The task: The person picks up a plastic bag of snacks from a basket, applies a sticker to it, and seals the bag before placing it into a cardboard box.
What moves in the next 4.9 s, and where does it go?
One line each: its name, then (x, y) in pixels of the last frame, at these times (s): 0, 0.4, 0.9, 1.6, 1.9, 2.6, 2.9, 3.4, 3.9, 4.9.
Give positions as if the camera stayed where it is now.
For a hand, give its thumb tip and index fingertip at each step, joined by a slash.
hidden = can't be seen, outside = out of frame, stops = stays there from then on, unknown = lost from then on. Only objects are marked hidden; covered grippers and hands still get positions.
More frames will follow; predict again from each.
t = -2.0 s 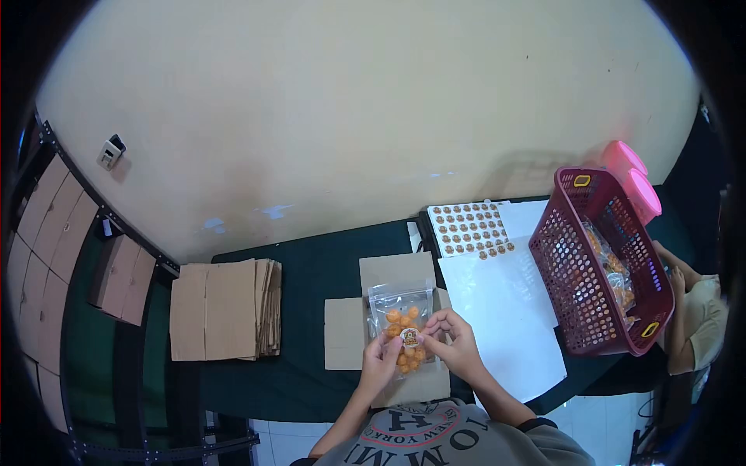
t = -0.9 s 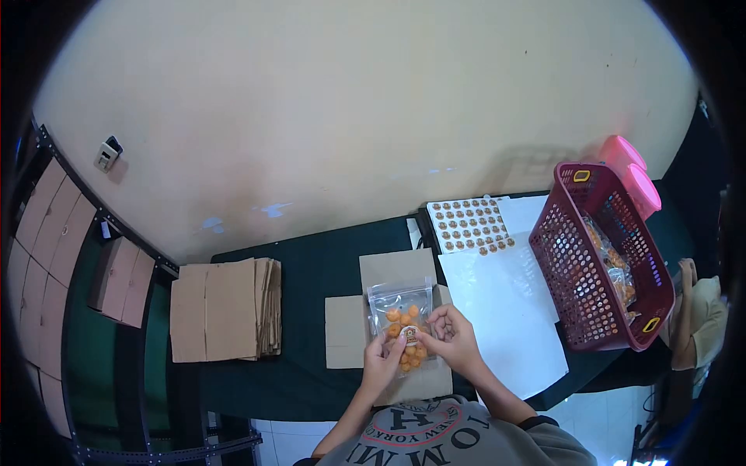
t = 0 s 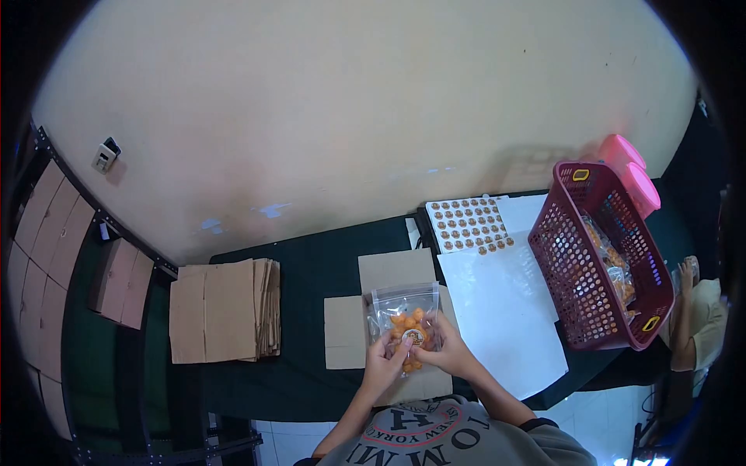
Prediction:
clear zip bag of orange snacks: (407, 327) (407, 330) (408, 331) (399, 329) (406, 327) (404, 330) (408, 328) (403, 330) (400, 331) (401, 343)
left hand: (408, 341)/(407, 328) (407, 345)/(407, 333) (408, 349)/(406, 338) (394, 331)/(397, 330) (405, 341)/(406, 332) (402, 347)/(405, 337) (416, 351)/(411, 333) (406, 344)/(406, 332) (397, 339)/(402, 332) (394, 332)/(393, 330)

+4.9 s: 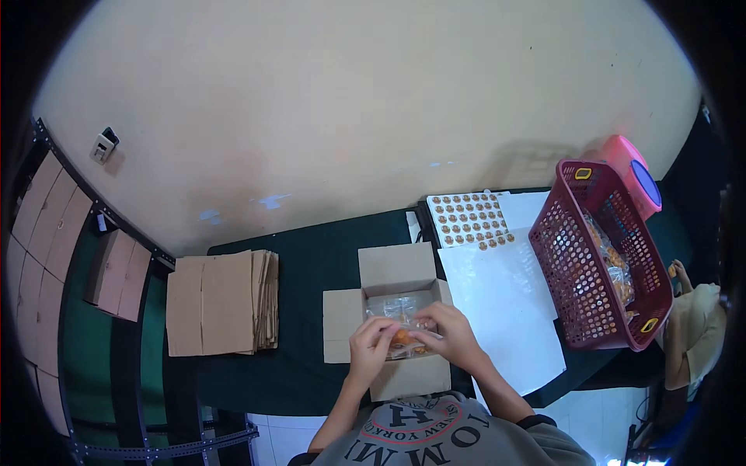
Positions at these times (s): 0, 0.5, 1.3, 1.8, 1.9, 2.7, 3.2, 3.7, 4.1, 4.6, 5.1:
clear zip bag of orange snacks: (402, 338) (390, 340) (371, 336) (395, 319) (398, 311) (369, 331) (392, 319) (386, 312) (390, 316) (393, 326) (386, 329)
round logo sticker: hidden hidden (362, 347) hidden hidden hidden hidden (391, 319) (390, 320) (393, 327) (383, 330)
left hand: (395, 326)/(394, 325) (384, 318)/(383, 319) (349, 306)/(349, 310) (398, 329)/(395, 319) (394, 327)/(392, 319) (348, 312)/(349, 316) (379, 326)/(359, 303) (386, 332)/(375, 311) (394, 333)/(390, 321) (360, 335)/(342, 319) (359, 338)/(348, 324)
right hand: (414, 335)/(421, 319) (399, 333)/(407, 330) (403, 338)/(410, 336) (400, 333)/(404, 324) (396, 343)/(397, 326) (391, 344)/(400, 340) (413, 323)/(418, 325) (409, 331)/(411, 318) (404, 333)/(401, 327) (393, 326)/(396, 325) (384, 332)/(399, 317)

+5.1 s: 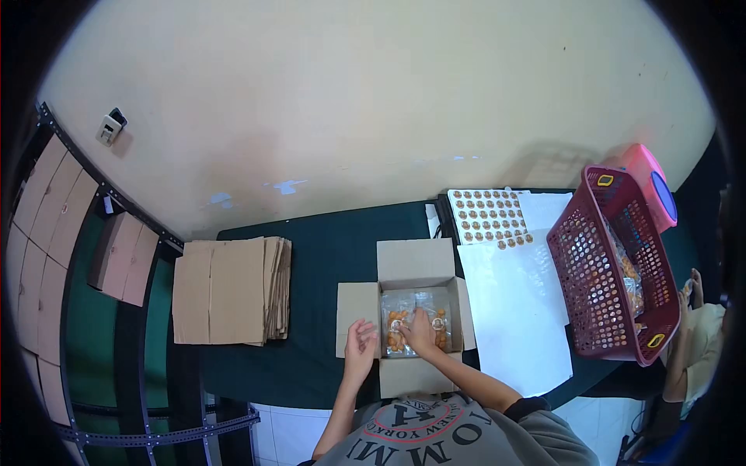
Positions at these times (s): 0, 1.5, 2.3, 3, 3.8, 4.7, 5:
clear zip bag of orange snacks: hidden hidden (624, 301) (628, 300) (634, 240) (445, 311) (457, 311)
left hand: (375, 336)/(364, 321) (415, 341)/(414, 331) (434, 345)/(432, 333) (425, 345)/(424, 336) (427, 342)/(427, 333) (439, 339)/(440, 329) (439, 352)/(433, 336)
right hand: (399, 328)/(415, 313) (639, 272)/(639, 264) (612, 327)/(625, 308) (616, 315)/(632, 307) (634, 274)/(628, 261) (452, 342)/(448, 333) (468, 324)/(465, 311)

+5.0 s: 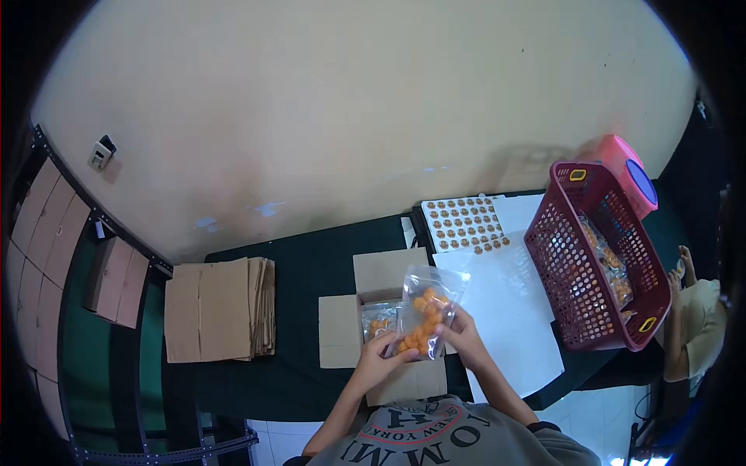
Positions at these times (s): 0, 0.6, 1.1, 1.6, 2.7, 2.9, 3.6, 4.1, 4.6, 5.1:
clear zip bag of orange snacks: (427, 312) (423, 318) (412, 318) (400, 305) (399, 308) (395, 306) (399, 315) (401, 325) (398, 325) (392, 323)
round logo sticker: hidden hidden hidden hidden (486, 247) (485, 248) (409, 327) (404, 336) (401, 336) (396, 333)
left hand: (413, 354)/(407, 340) (420, 351)/(417, 336) (417, 339)/(416, 328) (403, 320)/(406, 318) (401, 324)/(401, 315) (397, 323)/(392, 310) (394, 325)/(396, 313) (394, 336)/(399, 324) (394, 337)/(397, 326) (390, 334)/(391, 322)
right hand: (437, 323)/(434, 311) (437, 305)/(436, 311) (425, 303)/(421, 304) (432, 278)/(428, 275) (478, 252)/(483, 249) (477, 252)/(481, 249) (420, 326)/(418, 313) (413, 334)/(422, 317) (411, 334)/(421, 317) (414, 326)/(428, 310)

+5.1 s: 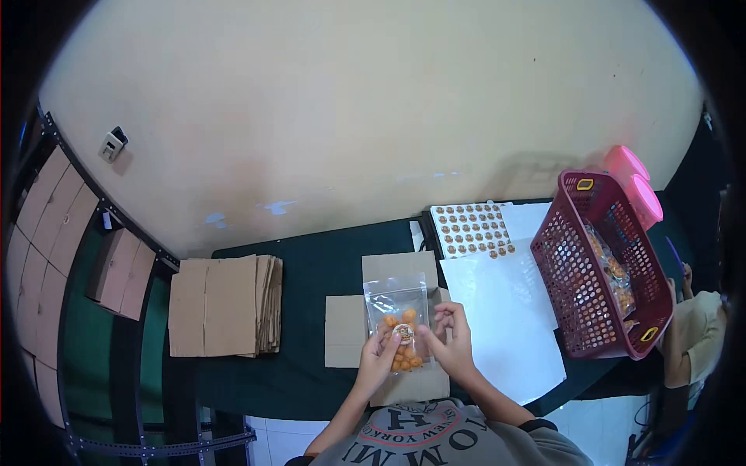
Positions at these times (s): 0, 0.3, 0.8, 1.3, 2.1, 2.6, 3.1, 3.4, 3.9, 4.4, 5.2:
left hand: (397, 334)/(398, 323) (403, 339)/(403, 323) (404, 335)/(405, 327) (402, 336)/(400, 325) (400, 337)/(398, 327) (397, 335)/(396, 325) (409, 345)/(404, 327) (411, 343)/(406, 327) (393, 331)/(394, 326) (407, 339)/(404, 322) (378, 310)/(383, 308)
right hand: (423, 326)/(437, 311) (417, 336)/(423, 324) (416, 336)/(422, 327) (416, 333)/(422, 322) (411, 339)/(412, 333) (415, 338)/(412, 332) (414, 328)/(418, 332) (419, 326)/(414, 329) (407, 342)/(408, 328) (414, 326)/(417, 326) (412, 340)/(420, 336)

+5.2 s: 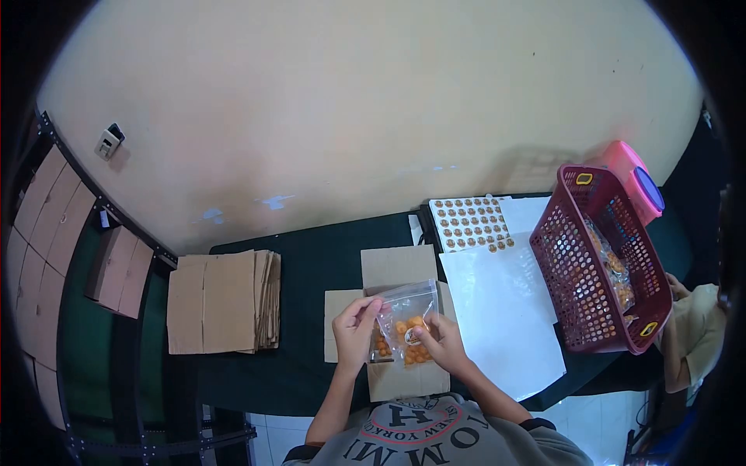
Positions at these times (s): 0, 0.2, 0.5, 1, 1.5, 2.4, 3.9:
clear zip bag of orange snacks: (410, 323) (403, 326) (390, 327) (384, 337) (377, 334) (394, 338) (401, 313)
round logo sticker: (414, 336) (404, 340) (387, 338) (377, 348) (370, 345) hidden (404, 316)
left hand: (379, 303)/(383, 301) (372, 301)/(377, 300) (360, 301)/(365, 300) (369, 317)/(373, 313) (356, 309)/(357, 304) (382, 317)/(384, 321) (382, 321)/(376, 304)
right hand: (412, 334)/(421, 330) (406, 340)/(411, 332) (406, 343)/(412, 318) (394, 329)/(403, 327) (405, 328)/(410, 333) (393, 335)/(406, 334) (413, 318)/(410, 311)

